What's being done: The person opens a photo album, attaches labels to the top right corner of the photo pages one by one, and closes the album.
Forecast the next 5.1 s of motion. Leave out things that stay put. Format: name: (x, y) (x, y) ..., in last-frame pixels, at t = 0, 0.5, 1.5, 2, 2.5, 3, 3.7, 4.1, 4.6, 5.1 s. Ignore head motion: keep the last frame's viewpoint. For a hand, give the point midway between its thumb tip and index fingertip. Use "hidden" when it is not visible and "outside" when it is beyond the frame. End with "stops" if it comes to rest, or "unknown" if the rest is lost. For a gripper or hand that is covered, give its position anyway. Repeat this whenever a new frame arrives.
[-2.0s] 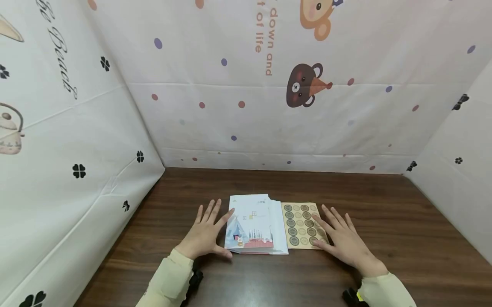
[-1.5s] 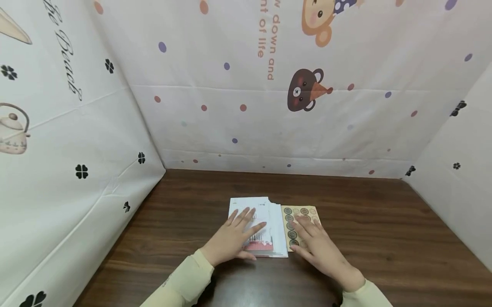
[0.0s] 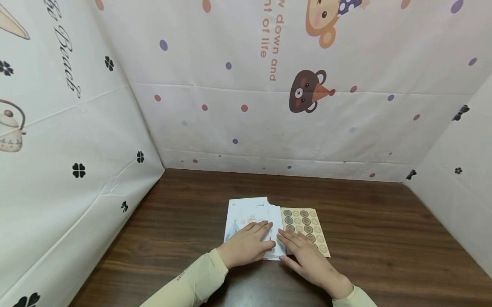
left hand: (273, 250) (272, 251) (270, 242) (270, 246) (273, 248) (269, 243) (257, 237) (248, 236) (235, 233) (219, 237)
right hand: (280, 249) (280, 251) (281, 253) (281, 254) (281, 254) (281, 254) (278, 250) (269, 259) stops

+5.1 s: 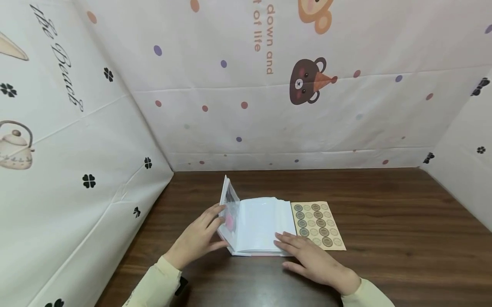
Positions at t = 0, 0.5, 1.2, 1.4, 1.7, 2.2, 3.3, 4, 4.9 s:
white photo album: (258, 224) (252, 225) (246, 224) (244, 225) (243, 225) (241, 226) stops
left hand: (226, 236) (222, 234) (209, 237) (206, 238) (204, 240) (205, 245) (207, 263) (212, 262) (282, 252)

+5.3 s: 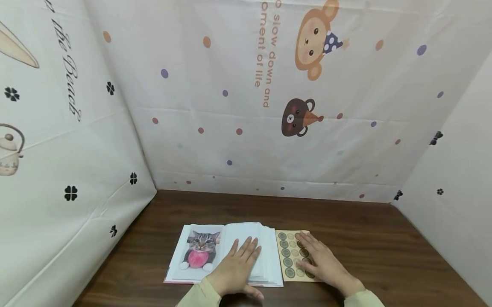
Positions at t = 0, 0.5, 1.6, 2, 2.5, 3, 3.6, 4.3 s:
tan sticker sheet: (298, 255) (298, 255) (298, 255) (298, 255) (302, 257) (302, 256) (304, 254) (299, 267)
round sticker label: (282, 236) (282, 236) (282, 236) (282, 236) (286, 236) (287, 233) (289, 228) (281, 240)
right hand: (299, 251) (291, 247) (293, 251) (300, 250) (300, 251) (301, 251) (303, 247) (297, 263)

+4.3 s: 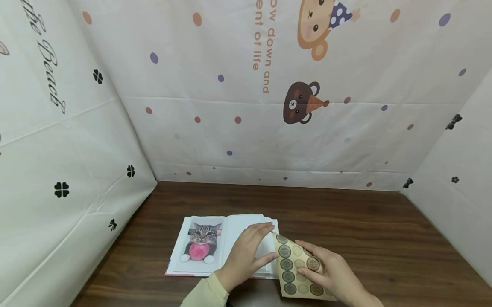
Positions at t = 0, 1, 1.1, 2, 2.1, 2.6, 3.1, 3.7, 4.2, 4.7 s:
tan sticker sheet: (300, 269) (301, 287) (301, 287) (297, 290) stops
round sticker label: (281, 240) (281, 258) (281, 258) (278, 257) (278, 258) (279, 259) (280, 259) (282, 259) stops
left hand: (279, 244) (280, 265) (280, 265) (278, 264) (279, 264) (281, 267) stops
right hand: (300, 259) (293, 258) (287, 259) (283, 264) (282, 264) (282, 265) (283, 264) (285, 262) (287, 262) (288, 260)

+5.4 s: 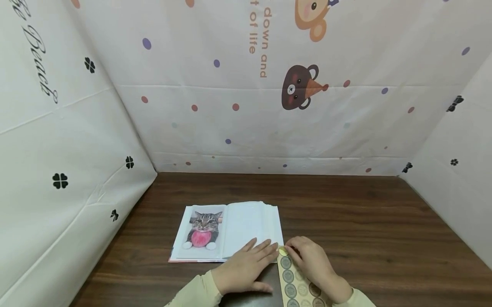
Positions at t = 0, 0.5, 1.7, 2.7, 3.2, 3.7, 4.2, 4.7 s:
tan sticker sheet: (301, 281) (301, 282) (295, 271) stops
round sticker label: (285, 247) (284, 250) (287, 247) (281, 229) (236, 208) (222, 207) (218, 213) (217, 217)
left hand: (279, 274) (280, 277) (281, 277) (263, 269) (259, 264) (219, 257) (217, 261) unknown
right hand: (287, 253) (287, 256) (291, 253) (286, 233) (239, 210) (225, 207) (221, 215) (218, 218)

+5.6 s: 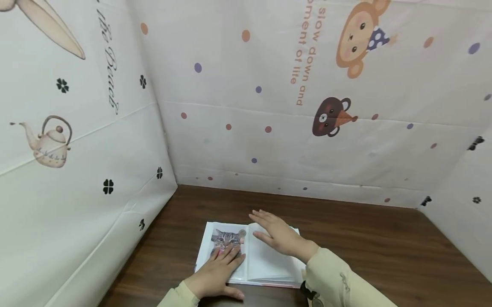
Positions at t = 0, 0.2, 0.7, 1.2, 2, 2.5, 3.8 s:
left hand: (246, 280) (247, 279) (266, 281) (285, 272) (290, 269) (289, 267) (267, 254)
right hand: (253, 227) (271, 229) (293, 274) (297, 283) (298, 278) (295, 285) (294, 283)

